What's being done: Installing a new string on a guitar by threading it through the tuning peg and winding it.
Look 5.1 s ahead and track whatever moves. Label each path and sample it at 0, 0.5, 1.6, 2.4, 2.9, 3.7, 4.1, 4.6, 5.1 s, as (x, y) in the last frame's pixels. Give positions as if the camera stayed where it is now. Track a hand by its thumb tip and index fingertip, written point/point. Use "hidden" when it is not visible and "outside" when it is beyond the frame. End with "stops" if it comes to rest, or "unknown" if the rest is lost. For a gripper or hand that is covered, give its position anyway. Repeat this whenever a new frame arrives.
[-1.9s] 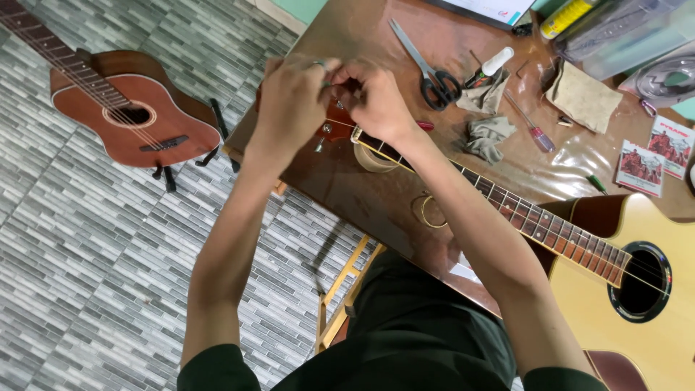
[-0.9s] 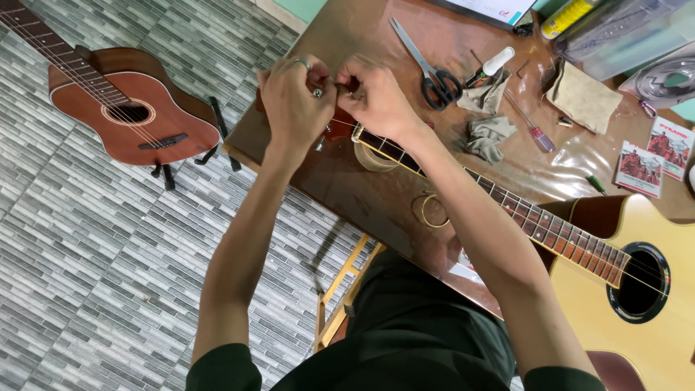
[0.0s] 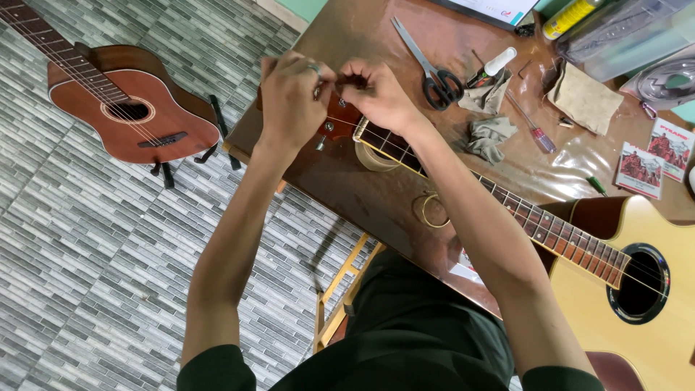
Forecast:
thin metal guitar string: (337, 81) (335, 85) (336, 89) (339, 94) (335, 103) (331, 92) (332, 95) (342, 90) (338, 91)
left hand: (328, 78)/(331, 82) (329, 89)/(328, 89) (340, 92)/(337, 87) (334, 105)/(332, 92) (342, 97)/(336, 83) (347, 91)/(330, 74) (337, 90)/(315, 68) (330, 91)/(311, 80) (329, 87)/(320, 89)
right hand: (343, 90)/(342, 96) (338, 85)/(343, 82) (342, 90)/(339, 81) (345, 98)/(340, 86) (341, 110)/(342, 108) (317, 94)/(312, 93) (337, 118)/(328, 139) (371, 95)/(393, 115) (336, 97)/(338, 90)

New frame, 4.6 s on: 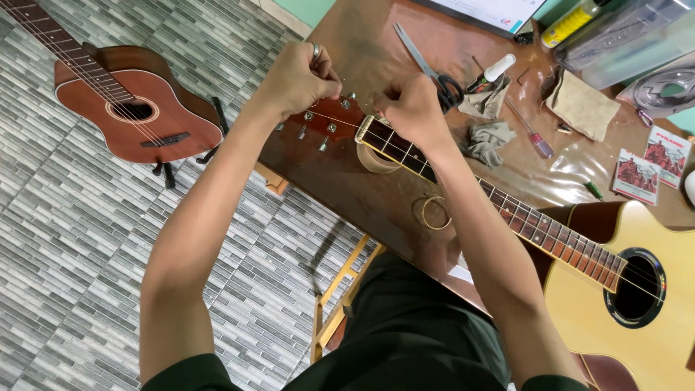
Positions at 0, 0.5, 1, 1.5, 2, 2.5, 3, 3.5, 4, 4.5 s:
left hand: (336, 93)/(318, 82) (335, 89)/(326, 91) (340, 99)/(334, 94) (339, 102)/(345, 96) (352, 92)/(352, 91) (344, 88)/(343, 88) stops
right hand: (375, 98)/(397, 118) (341, 99)/(344, 93) (344, 97)/(346, 97) (358, 94)/(353, 102) (365, 96)/(358, 92) (364, 95)/(359, 99) (365, 98)/(356, 102) (353, 81)/(348, 85) (345, 96)/(349, 99) (350, 97)/(344, 99)

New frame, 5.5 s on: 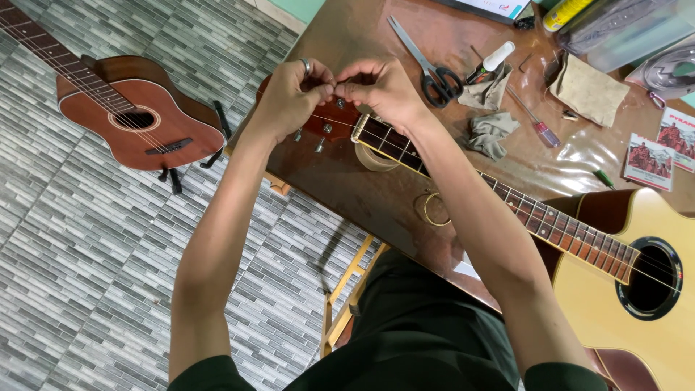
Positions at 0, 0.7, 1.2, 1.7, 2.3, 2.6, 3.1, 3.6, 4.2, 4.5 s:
thin metal guitar string: (335, 86) (333, 88) (340, 78) (342, 77) (346, 93) (346, 93) (350, 86) stops
left hand: (329, 89)/(333, 91) (332, 89)/(334, 90) (335, 76)/(335, 80) (339, 78)/(338, 82) (339, 97)/(334, 99) (340, 97)/(336, 97) (341, 87)/(346, 87) (350, 99)/(352, 86) (342, 84)/(352, 89) (351, 90)/(350, 92)
right hand: (334, 93)/(335, 83) (333, 93)/(337, 86) (345, 88)/(340, 85) (347, 85)/(348, 74) (352, 99)/(351, 92) (348, 92)/(353, 93) (354, 87)/(361, 95) (359, 86)/(370, 91) stops

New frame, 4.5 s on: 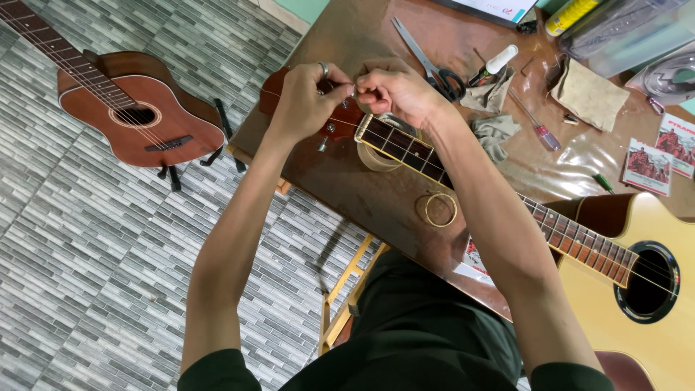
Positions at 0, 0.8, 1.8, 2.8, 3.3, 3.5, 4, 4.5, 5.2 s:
thin metal guitar string: (355, 86) (354, 82) (350, 75) (349, 74) (351, 70) (350, 70) (355, 80) (352, 76) (353, 73)
left hand: (354, 88)/(353, 91) (350, 87)/(350, 90) (344, 86)/(342, 86) (346, 80)/(344, 86) (345, 77)/(349, 74) (353, 83)/(352, 76) (354, 91)/(357, 92) (348, 81)/(351, 82) (352, 82)/(351, 73)
right hand: (358, 87)/(371, 90) (357, 86)/(360, 94) (353, 76)/(359, 82) (358, 71)/(357, 72) (359, 67)/(357, 65) (360, 65)/(357, 62) (360, 70)/(360, 70) stops

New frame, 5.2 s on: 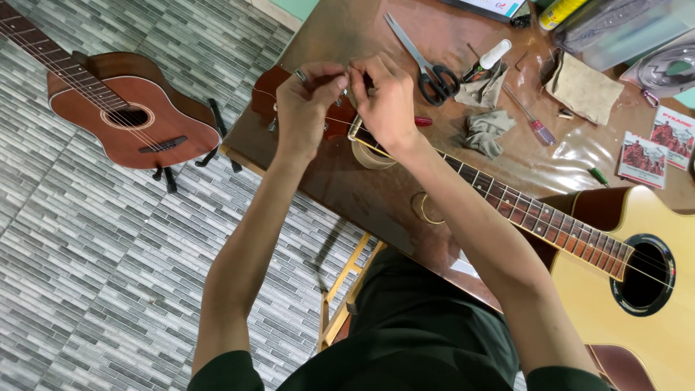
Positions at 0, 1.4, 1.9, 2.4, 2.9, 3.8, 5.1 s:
left hand: (346, 81)/(344, 72) (339, 76)/(341, 75) (343, 82)/(345, 83) (334, 69)/(338, 77) (337, 80)/(337, 79) (339, 77)/(337, 77) (328, 67)/(332, 69)
right hand: (356, 70)/(355, 72) (350, 74)/(347, 73) (354, 72)/(355, 78) (359, 72)/(358, 78) (348, 76)/(348, 76) (345, 80)/(347, 77) (344, 84)/(344, 79)

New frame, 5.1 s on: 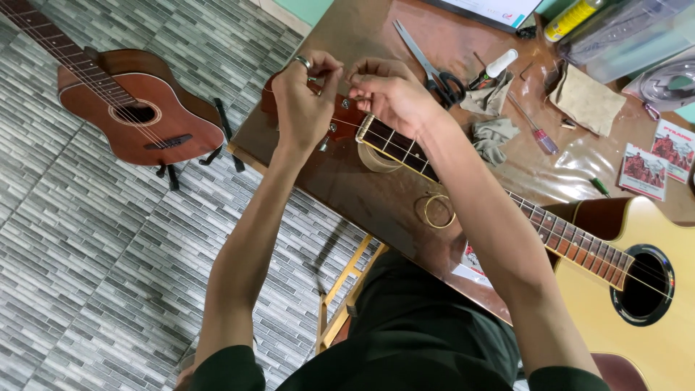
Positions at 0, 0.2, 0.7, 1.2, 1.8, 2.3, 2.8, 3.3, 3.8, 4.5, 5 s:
left hand: (338, 69)/(342, 72) (337, 72)/(339, 73) (336, 83)/(336, 73) (343, 76)/(345, 73) (350, 89)/(354, 79) (327, 79)/(339, 79) (342, 82)/(349, 85) (338, 82)/(327, 96) (326, 69)/(325, 70) (349, 75)/(343, 84) (324, 75)/(322, 83)
right hand: (353, 86)/(353, 81) (350, 78)/(348, 79) (352, 76)/(351, 83) (351, 79)/(349, 85) (353, 74)/(351, 78) (355, 75)/(351, 76) (352, 78)/(347, 77) (347, 83)/(346, 89) (354, 69)/(350, 71) (350, 72)/(345, 74) (340, 80)/(337, 81)

